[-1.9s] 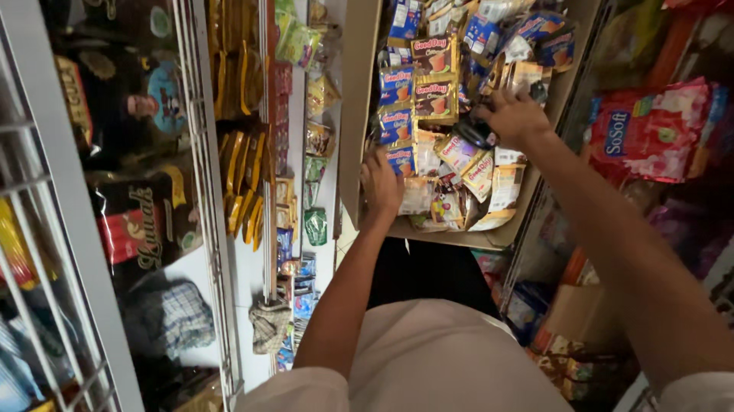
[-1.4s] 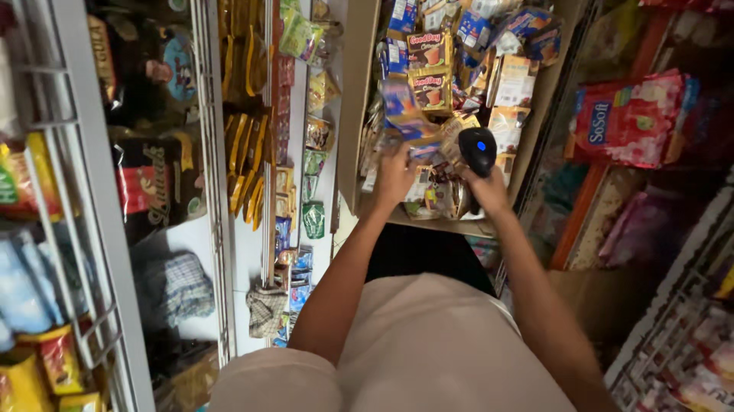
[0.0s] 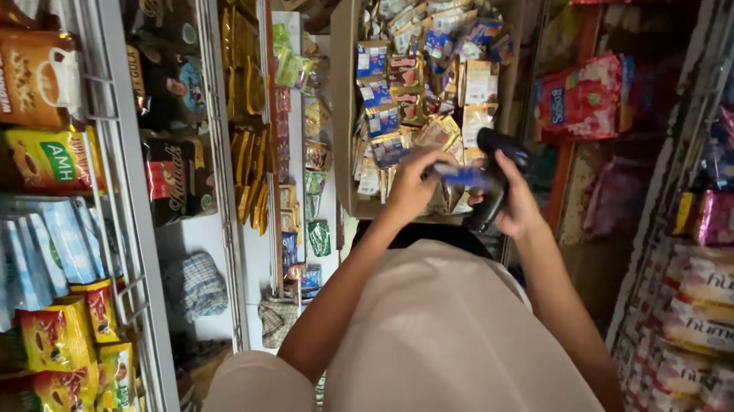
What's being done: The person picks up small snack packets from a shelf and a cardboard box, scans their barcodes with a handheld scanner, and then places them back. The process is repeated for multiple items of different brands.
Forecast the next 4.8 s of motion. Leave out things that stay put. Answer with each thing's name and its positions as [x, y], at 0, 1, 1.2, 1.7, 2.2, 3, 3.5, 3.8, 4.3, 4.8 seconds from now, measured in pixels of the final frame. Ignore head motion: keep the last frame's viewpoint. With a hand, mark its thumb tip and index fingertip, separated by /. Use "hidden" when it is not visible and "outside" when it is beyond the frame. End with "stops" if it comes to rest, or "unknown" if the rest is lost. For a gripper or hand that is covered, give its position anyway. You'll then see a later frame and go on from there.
black handheld barcode scanner: [497, 169] [485, 203] [490, 209] [477, 163] [479, 176] [492, 154] [482, 188] [479, 205] [487, 163] [476, 172]
strip of blue Good Day sachets: [419, 160] [420, 148] [416, 148] [418, 177] [415, 144] [427, 169] [409, 142] [409, 144] [422, 167] [409, 146]
left hand: [447, 176]/[454, 164] [437, 163]/[442, 155] [437, 164]/[441, 154] [445, 216]/[449, 203] [421, 153]/[427, 143] [441, 200]/[450, 192] [422, 159]/[427, 152] [422, 157]/[427, 150] [445, 208]/[448, 198] [420, 156]/[426, 149]
right hand: [496, 158]/[480, 166] [467, 221]/[470, 223] [471, 226]/[471, 223] [452, 180]/[460, 172] [466, 202]/[472, 180] [465, 171]/[475, 158] [465, 207]/[472, 187] [464, 223]/[468, 217] [461, 178]/[464, 160] [460, 190]/[467, 169]

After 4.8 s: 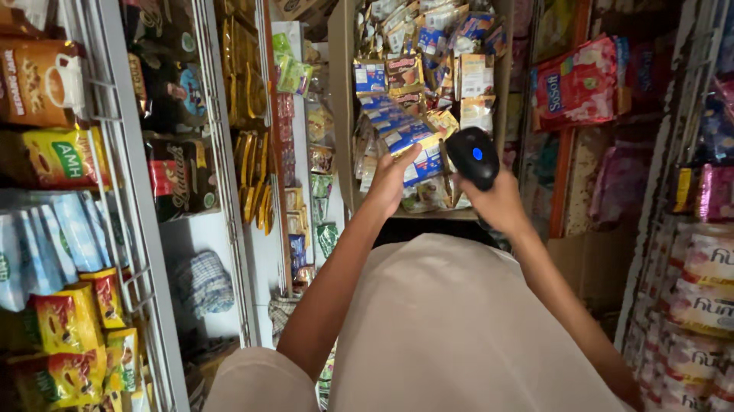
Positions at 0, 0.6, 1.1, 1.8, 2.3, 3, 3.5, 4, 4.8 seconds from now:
black handheld barcode scanner: [473, 160] [487, 147] [476, 140] [484, 188] [498, 130] [494, 166] [507, 135] [501, 159] [504, 147]
strip of blue Good Day sachets: [406, 140] [415, 146] [432, 168] [429, 150] [445, 166] [436, 106] [452, 158] [431, 155] [451, 166]
left hand: [417, 148]/[424, 142] [437, 179]/[441, 170] [421, 159]/[432, 157] [422, 145]/[428, 143] [424, 166]/[439, 160] [435, 115]/[443, 106] [452, 182]/[455, 171] [432, 152]/[439, 147] [445, 175]/[447, 155]
right hand: [457, 178]/[464, 158] [465, 155]/[467, 150] [450, 166]/[457, 142] [463, 202]/[465, 194] [462, 156]/[475, 134] [469, 183]/[478, 165] [478, 153]/[487, 140] [476, 180]/[488, 158] [482, 156]/[488, 142]

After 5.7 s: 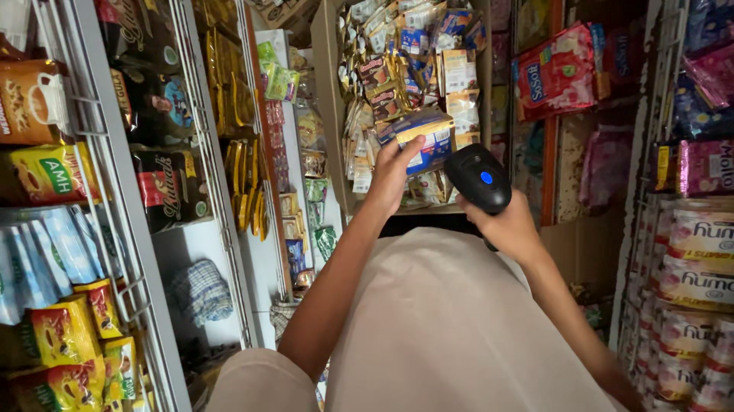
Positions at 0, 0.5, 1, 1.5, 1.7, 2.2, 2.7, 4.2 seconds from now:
black handheld barcode scanner: [479, 181] [495, 132] [472, 187] [508, 135] [485, 131] [475, 180] [474, 174] [422, 106]
strip of blue Good Day sachets: [420, 142] [444, 173] [418, 144] [443, 148] [430, 154] [413, 147] [403, 156] [425, 143]
left hand: [419, 141]/[426, 134] [437, 166]/[446, 162] [425, 149]/[426, 135] [441, 161]/[448, 156] [439, 163]/[443, 149] [424, 146]/[425, 133] [404, 151]/[405, 143] [430, 172]/[430, 158]
right hand: [462, 201]/[466, 197] [462, 161]/[473, 136] [463, 206]/[465, 190] [479, 153]/[492, 133] [461, 158]/[470, 140] [460, 201]/[464, 187] [461, 181]/[461, 182] [464, 121]/[429, 130]

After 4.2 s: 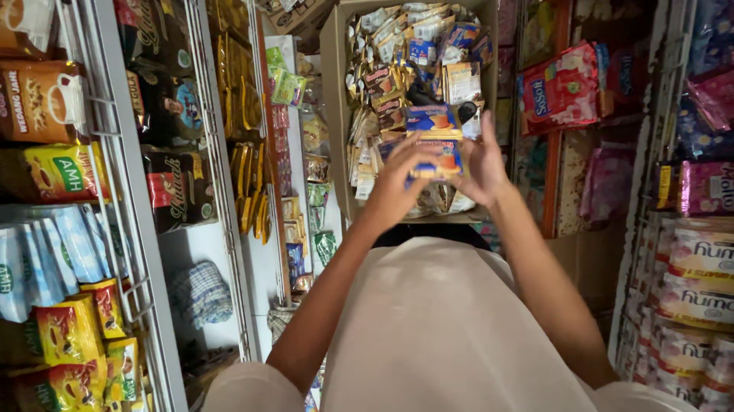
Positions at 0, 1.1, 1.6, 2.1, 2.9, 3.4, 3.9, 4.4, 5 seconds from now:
strip of blue Good Day sachets: [431, 147] [464, 180] [457, 187] [483, 182] [490, 158] [466, 185] [447, 167] [359, 140] [95, 87]
left hand: [435, 175]/[436, 162] [434, 176]/[432, 150] [430, 195]/[441, 157] [427, 153]/[432, 137] [406, 143]/[407, 144] [435, 168]/[435, 149] [423, 159]/[428, 150] [346, 125]/[343, 122] [68, 103]/[10, 75]
right hand: [471, 127]/[436, 134] [473, 178]/[469, 171] [445, 189]/[448, 166] [493, 173]/[476, 147] [501, 144]/[493, 133] [477, 176]/[471, 161] [439, 162]/[451, 130] [364, 134]/[357, 126] [80, 64]/[90, 68]

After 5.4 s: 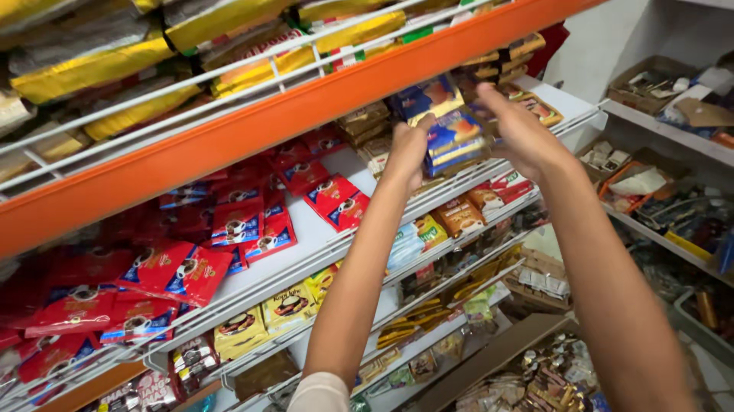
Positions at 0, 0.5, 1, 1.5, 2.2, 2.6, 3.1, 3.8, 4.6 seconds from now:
strip of blue Good Day sachets: [692, 386] [692, 386] [692, 386] [692, 386] [692, 386] [692, 386] [688, 389] [650, 401] outside
left hand: [432, 120]/[434, 121] [443, 113]/[413, 110] [567, 302]/[561, 280] outside outside outside [657, 408]/[650, 399] outside outside
right hand: [482, 91]/[466, 99] [483, 162]/[481, 152] [585, 327]/[551, 304] outside outside outside outside outside outside

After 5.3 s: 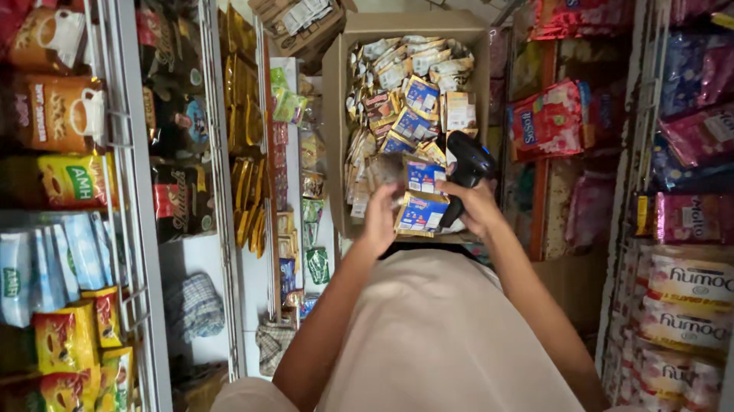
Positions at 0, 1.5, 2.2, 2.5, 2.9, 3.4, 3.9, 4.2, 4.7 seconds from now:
black handheld barcode scanner: [467, 167] [455, 226] [472, 164] [471, 159] [481, 170] [460, 208] [471, 156] [461, 160] [446, 201]
strip of blue Good Day sachets: [417, 166] [424, 140] [422, 163] [422, 173] [425, 132] [433, 136] [427, 158] [420, 167] [419, 136]
left hand: [395, 185]/[407, 179] [413, 150]/[429, 147] [426, 203]/[432, 198] [422, 198]/[432, 197] [419, 139]/[429, 139] [421, 138]/[435, 136] [426, 182]/[436, 182] [410, 174]/[424, 173] [408, 143]/[421, 141]
right hand: [438, 186]/[448, 170] [446, 246]/[448, 237] [451, 175]/[456, 164] [448, 185]/[455, 163] [462, 192]/[467, 183] [451, 228]/[453, 217] [456, 164]/[460, 165] [439, 184]/[446, 163] [436, 218]/[436, 210]

